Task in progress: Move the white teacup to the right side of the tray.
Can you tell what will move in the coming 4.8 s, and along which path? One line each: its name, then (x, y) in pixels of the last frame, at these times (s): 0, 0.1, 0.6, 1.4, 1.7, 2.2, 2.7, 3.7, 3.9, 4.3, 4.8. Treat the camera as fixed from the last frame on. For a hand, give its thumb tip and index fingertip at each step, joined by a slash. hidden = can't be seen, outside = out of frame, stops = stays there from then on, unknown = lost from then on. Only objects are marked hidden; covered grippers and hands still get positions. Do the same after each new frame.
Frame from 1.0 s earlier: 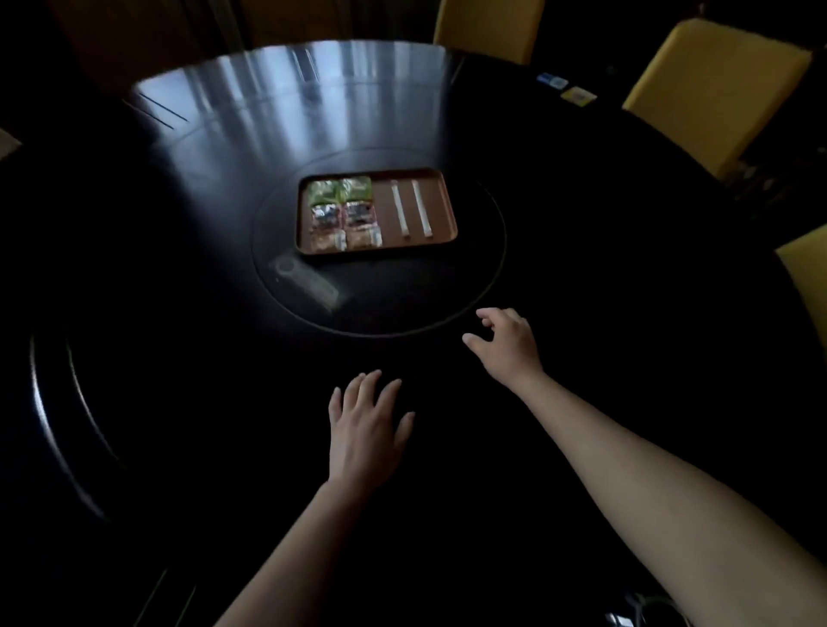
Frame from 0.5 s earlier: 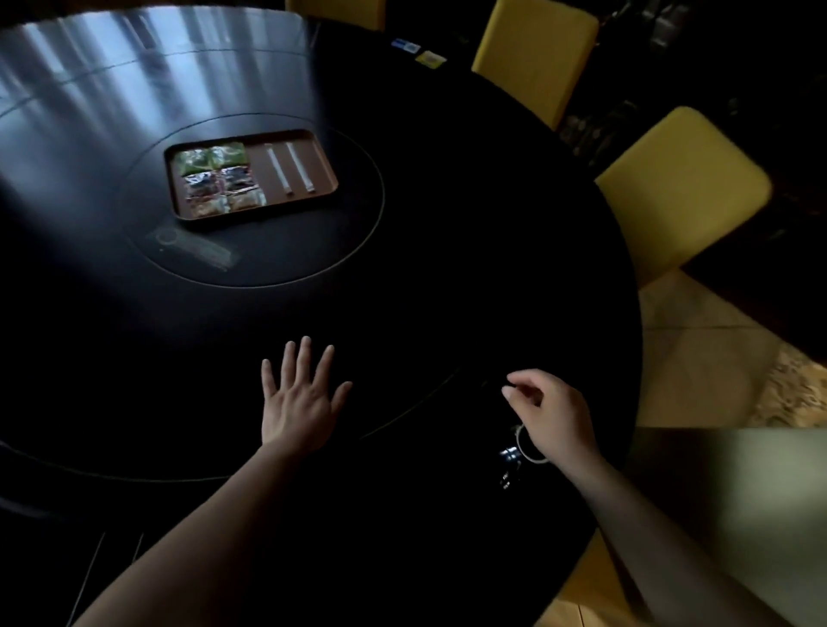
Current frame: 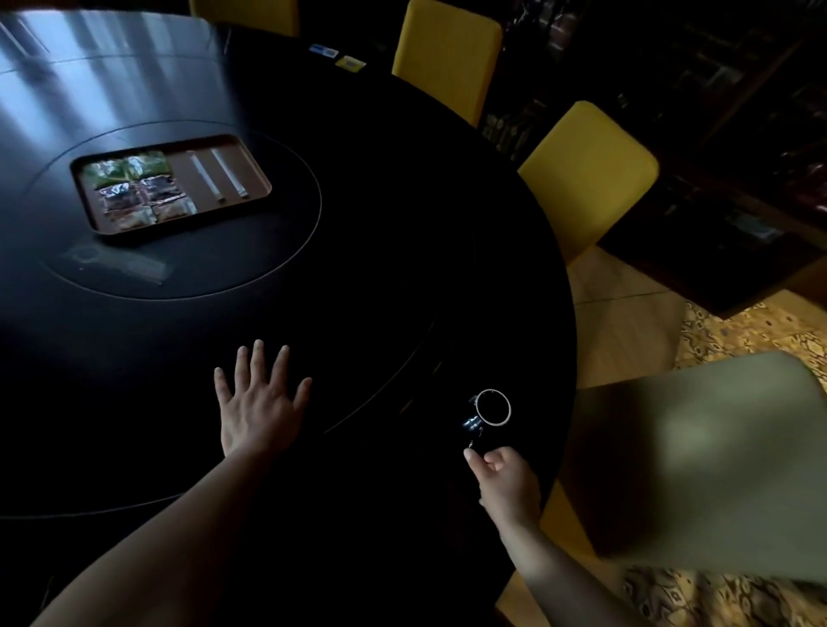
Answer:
black teacup with white interior: (490, 415) (499, 422) (497, 418) (499, 413) (504, 419) (506, 418) (506, 407) (371, 235) (339, 198) (298, 161) (291, 160)
left hand: (306, 379)/(279, 347) (311, 381)/(286, 348) (303, 384)/(277, 352) (305, 383)/(278, 349) (305, 383)/(277, 350) (305, 383)/(278, 350) (304, 384)/(278, 350) (251, 269)/(229, 251) (243, 263)/(219, 242) stops
right hand: (466, 452)/(481, 462) (470, 456)/(481, 465) (526, 439)/(517, 452) (530, 457)/(515, 454) (528, 464)/(512, 466) (503, 462)/(519, 461) (509, 434)/(515, 451) (385, 242)/(394, 253) (353, 201)/(363, 215) (307, 164)/(318, 181) (299, 173)/(310, 177)

